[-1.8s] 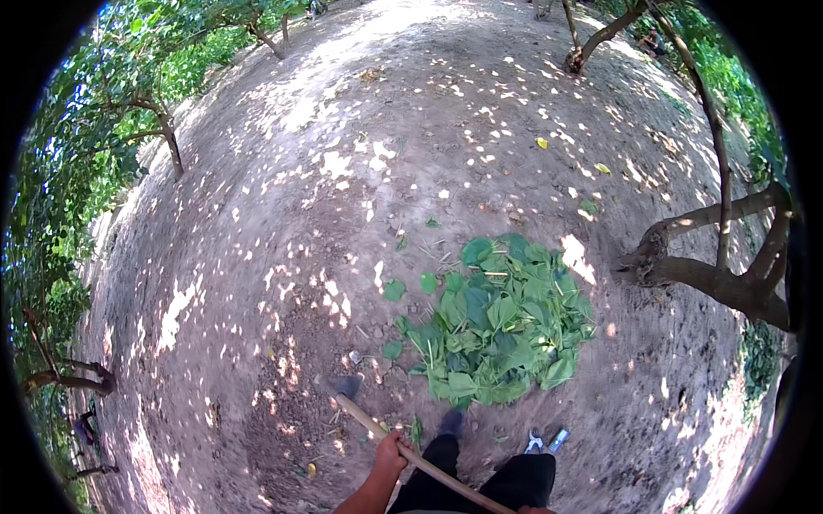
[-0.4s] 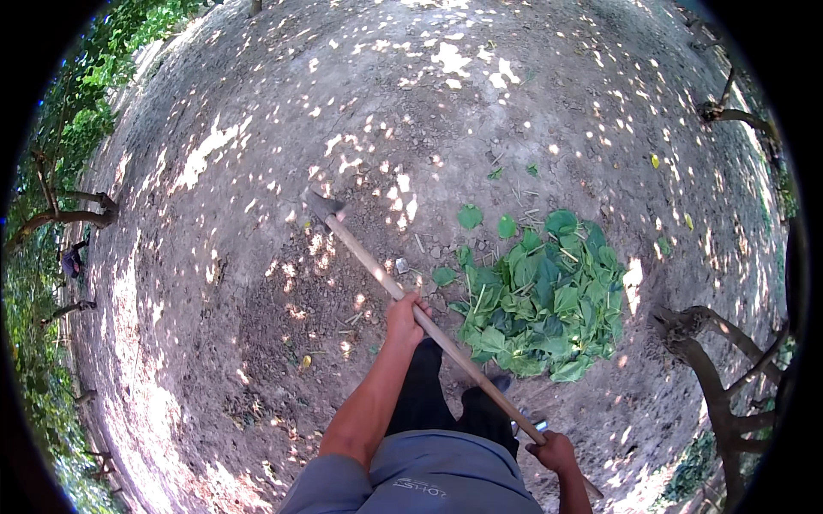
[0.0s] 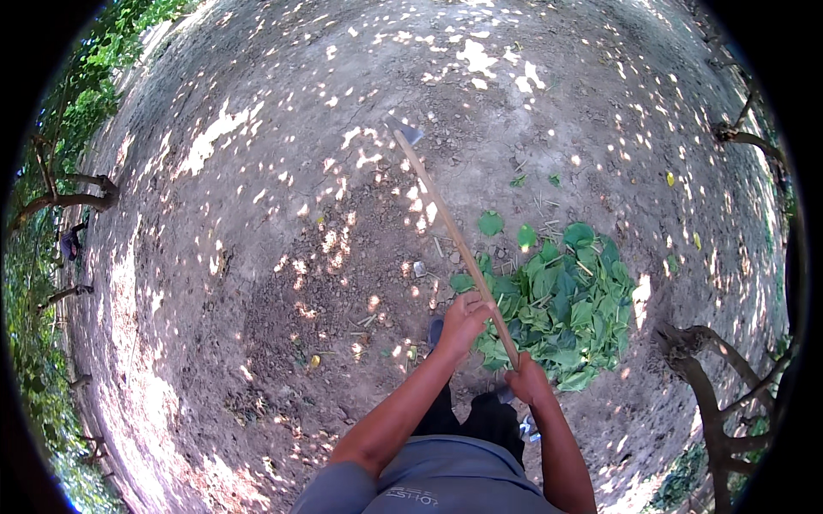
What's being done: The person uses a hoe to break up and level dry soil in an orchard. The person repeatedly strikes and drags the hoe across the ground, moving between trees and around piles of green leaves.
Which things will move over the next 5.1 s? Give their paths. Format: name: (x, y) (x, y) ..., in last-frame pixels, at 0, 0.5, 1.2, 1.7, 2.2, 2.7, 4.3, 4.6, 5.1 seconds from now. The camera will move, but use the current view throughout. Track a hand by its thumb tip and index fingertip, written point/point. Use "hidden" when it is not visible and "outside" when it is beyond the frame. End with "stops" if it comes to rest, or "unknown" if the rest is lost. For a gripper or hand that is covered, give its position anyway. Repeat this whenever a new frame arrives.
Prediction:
wooden-handled hoe: (455, 234) (475, 259) (484, 232) (469, 222) (365, 156) (354, 175) (359, 149) (336, 130) (349, 148)
left hand: (490, 302)/(487, 299) outside/(406, 504) (493, 195)/(482, 199) (448, 246)/(441, 258) (435, 212)/(441, 226) (388, 204)/(397, 214) (389, 174)/(387, 177) (370, 154)/(369, 158) (380, 172)/(379, 173)
right hand: (508, 373)/(521, 366) (522, 384)/(530, 384) (553, 334)/(559, 330) (541, 318)/(548, 313) (444, 256)/(455, 254) (422, 285)/(441, 281) (438, 240)/(450, 237) (389, 198)/(402, 195) (412, 233)/(423, 230)

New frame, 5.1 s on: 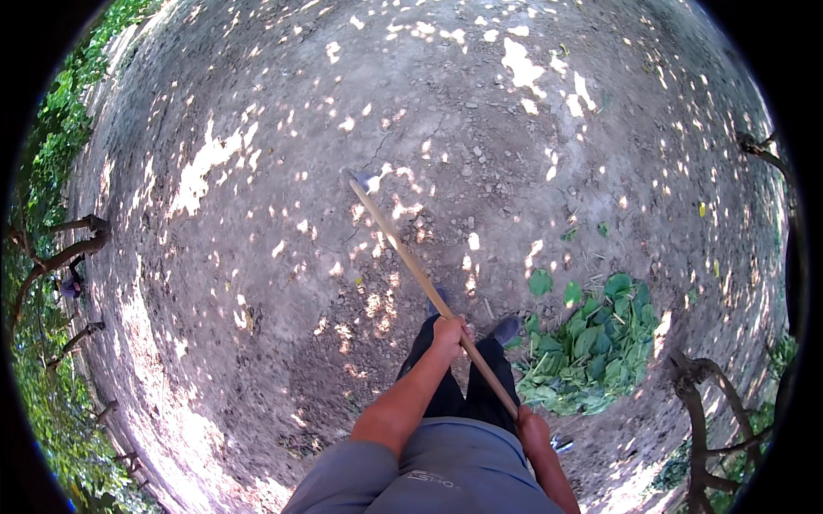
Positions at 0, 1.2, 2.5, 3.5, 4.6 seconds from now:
wooden-handled hoe: (424, 283) (408, 306) (409, 312) (350, 338) (397, 290)
left hand: (465, 317)/(464, 319) (461, 301)/(460, 307) (455, 277)/(454, 282) (417, 287)/(419, 295) (428, 282)/(429, 288)
right hand: (515, 421)/(524, 418) (519, 443)/(531, 403) (500, 450)/(521, 398) (418, 489)/(403, 441) (465, 446)/(480, 409)

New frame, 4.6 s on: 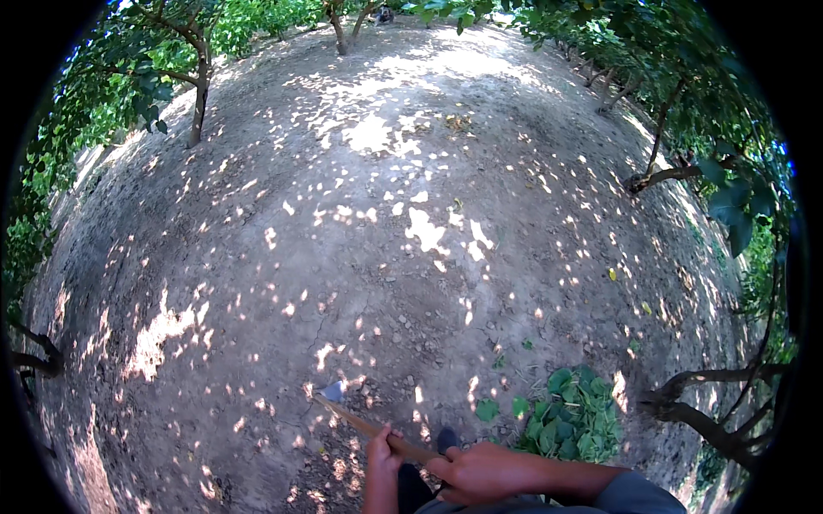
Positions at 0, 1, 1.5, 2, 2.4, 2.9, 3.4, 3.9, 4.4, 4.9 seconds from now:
right hand: (446, 496)/(447, 472) (442, 479)/(445, 455) (448, 486)/(453, 463) (446, 496)/(447, 469) (442, 502)/(440, 473) (447, 503)/(443, 474) (448, 503)/(447, 476) (449, 502)/(450, 474) (453, 499)/(448, 467) (449, 505)/(444, 475)

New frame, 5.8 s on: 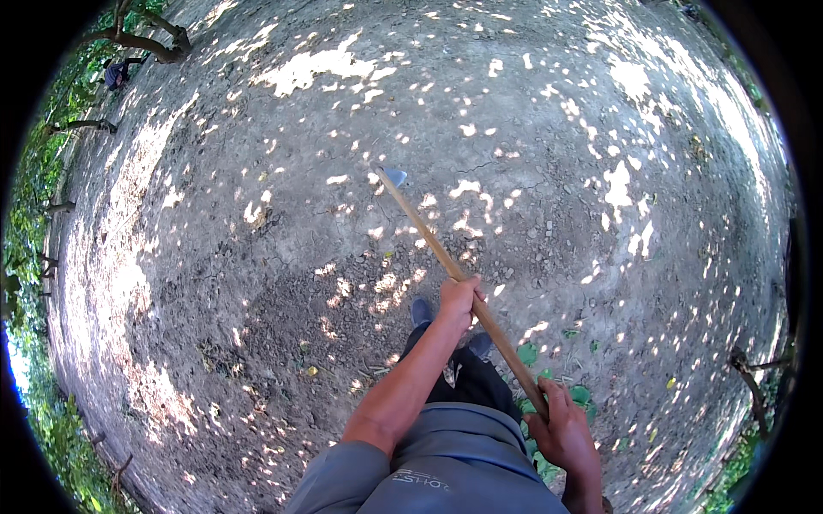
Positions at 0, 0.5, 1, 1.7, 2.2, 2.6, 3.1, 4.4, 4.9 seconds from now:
wooden-handled hoe: (451, 267) (457, 277) (453, 277) (438, 288) (459, 290) (453, 285) (418, 272) (414, 193) (413, 179)
left hand: (479, 277)/(476, 284) (493, 318)/(490, 324) (485, 313)/(483, 317) (478, 319)/(477, 322) (493, 317)/(493, 321) (490, 317)/(488, 318) (450, 292)/(450, 296) (430, 218)/(426, 220) (410, 202)/(409, 206)
right hand: (531, 418)/(545, 387) (513, 411)/(524, 403) (518, 422)/(529, 407) (529, 428)/(538, 412) (545, 436)/(558, 426) (537, 433)/(547, 423) (503, 397)/(511, 384) (521, 237)/(523, 220) (515, 151)/(523, 146)

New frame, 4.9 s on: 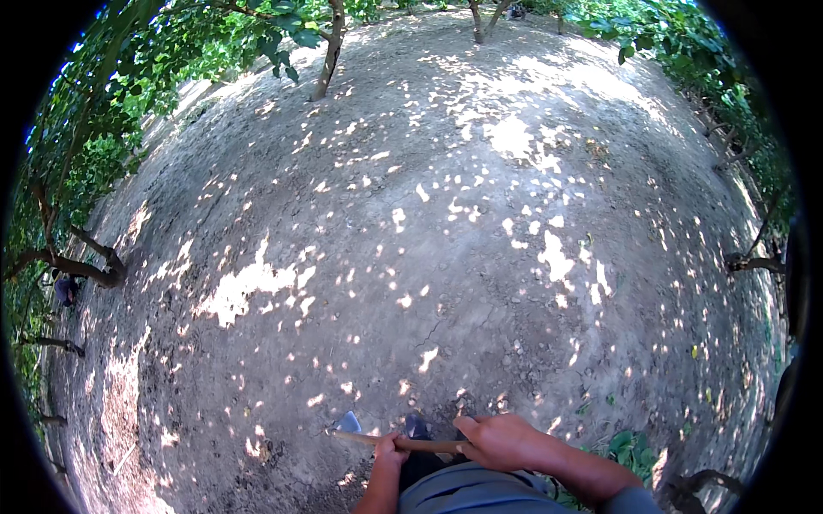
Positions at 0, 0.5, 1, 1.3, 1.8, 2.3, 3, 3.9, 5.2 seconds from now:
wooden-handled hoe: (392, 443) (388, 434) (397, 430) (408, 436) (453, 430) (501, 417) (533, 379) (606, 390) (666, 351)
left hand: (395, 431)/(395, 433) (383, 423)/(387, 425) (391, 418)/(393, 420) (400, 423)/(401, 425) (439, 416)/(438, 417) (491, 410)/(490, 413) (529, 395)/(528, 396) (591, 414)/(591, 415) (644, 376)/(643, 376)
right hand: (465, 449)/(469, 429) (448, 418)/(457, 396) (463, 424)/(478, 412) (491, 437)/(504, 426) (556, 462)/(563, 447) (577, 501)/(577, 491) (539, 507)/(541, 506) (577, 513)/outside (660, 443)/(653, 448)

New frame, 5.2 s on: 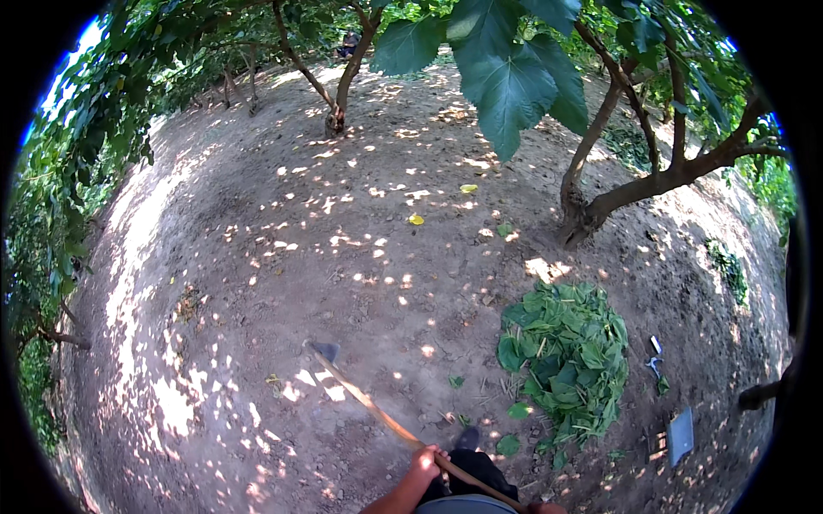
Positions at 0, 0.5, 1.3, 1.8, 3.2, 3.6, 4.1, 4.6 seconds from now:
wooden-handled hoe: (406, 434) (384, 387) (364, 280) (379, 219) (424, 142) (425, 132) (426, 119) (432, 115)
left hand: (436, 444)/(436, 445) (416, 392)/(416, 396) (390, 284)/(389, 286) (404, 226)/(403, 228) (438, 162)/(438, 163) (433, 156)/(432, 157) (431, 148)/(431, 148) (437, 140)/(437, 141)
right hand: (529, 513)/(532, 513) (527, 440)/(532, 435) (466, 314)/(475, 313) (463, 229)/(472, 226) (452, 133)/(459, 137) (453, 113)/(455, 118) (458, 89)/(460, 93) (466, 83)/(470, 88)

